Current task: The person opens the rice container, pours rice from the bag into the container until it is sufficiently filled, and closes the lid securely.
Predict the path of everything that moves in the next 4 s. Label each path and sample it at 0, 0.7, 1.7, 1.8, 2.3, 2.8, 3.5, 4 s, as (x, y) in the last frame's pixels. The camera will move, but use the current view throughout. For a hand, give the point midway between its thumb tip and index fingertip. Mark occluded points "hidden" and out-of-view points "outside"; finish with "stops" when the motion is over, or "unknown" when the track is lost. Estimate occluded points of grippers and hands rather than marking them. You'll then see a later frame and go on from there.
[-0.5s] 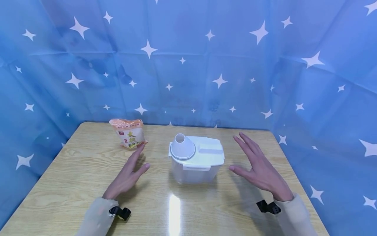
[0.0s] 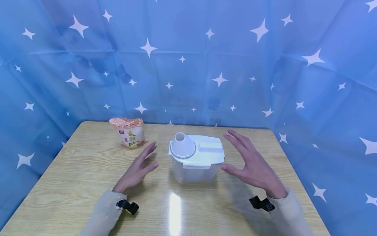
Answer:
left hand: (160, 152) (176, 155) (184, 157) stops
right hand: (228, 152) (211, 161) (198, 167) (198, 167) (200, 164) stops

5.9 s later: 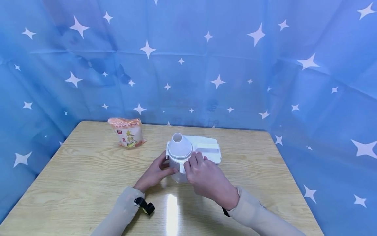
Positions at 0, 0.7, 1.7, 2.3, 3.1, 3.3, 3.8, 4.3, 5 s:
right hand: (200, 167) (200, 170) (206, 160) (222, 141) (224, 145) (224, 147) (223, 150) (222, 151) (225, 150)

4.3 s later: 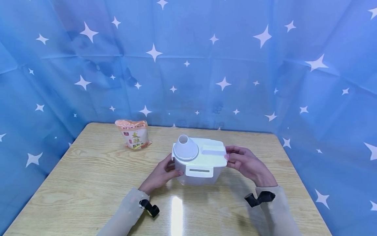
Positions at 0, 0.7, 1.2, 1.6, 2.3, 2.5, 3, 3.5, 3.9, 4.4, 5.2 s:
left hand: (186, 161) (186, 161) (186, 161) (186, 161) (186, 161) (186, 161) (186, 161) (182, 160) (175, 148) (176, 146) (179, 149)
right hand: (228, 154) (231, 152) (231, 152) (231, 152) (224, 159) (220, 162) (217, 163) stops

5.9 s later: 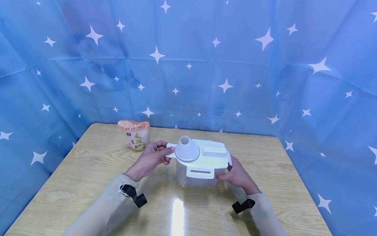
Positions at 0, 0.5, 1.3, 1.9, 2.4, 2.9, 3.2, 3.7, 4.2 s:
left hand: (178, 149) (178, 149) (181, 155) (187, 162) (186, 160) (185, 157) (185, 154) (184, 154) (187, 159)

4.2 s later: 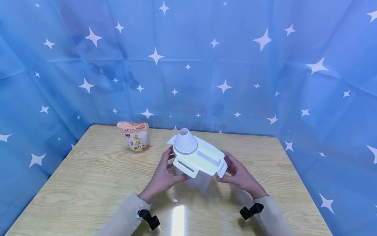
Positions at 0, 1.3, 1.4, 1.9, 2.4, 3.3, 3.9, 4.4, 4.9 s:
white plastic rice container with spouted lid: (197, 161) (194, 161) (193, 161) (193, 161) (193, 161) (192, 161) (188, 161) stops
left hand: (186, 160) (185, 157) (186, 157) (186, 155) (183, 155) (183, 159) (179, 157) (177, 159) (179, 169)
right hand: (221, 165) (216, 170) (215, 170) (212, 172) (215, 167) (211, 164) (207, 169) (213, 163) (210, 158)

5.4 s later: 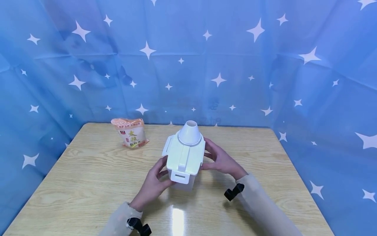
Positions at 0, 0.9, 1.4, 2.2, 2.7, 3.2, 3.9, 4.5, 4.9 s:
left hand: (180, 167) (175, 162) (173, 162) (171, 162) (170, 157) (171, 154) (176, 161) (176, 154) (176, 152)
right hand: (202, 151) (203, 156) (208, 152) (207, 148) (209, 154) stops

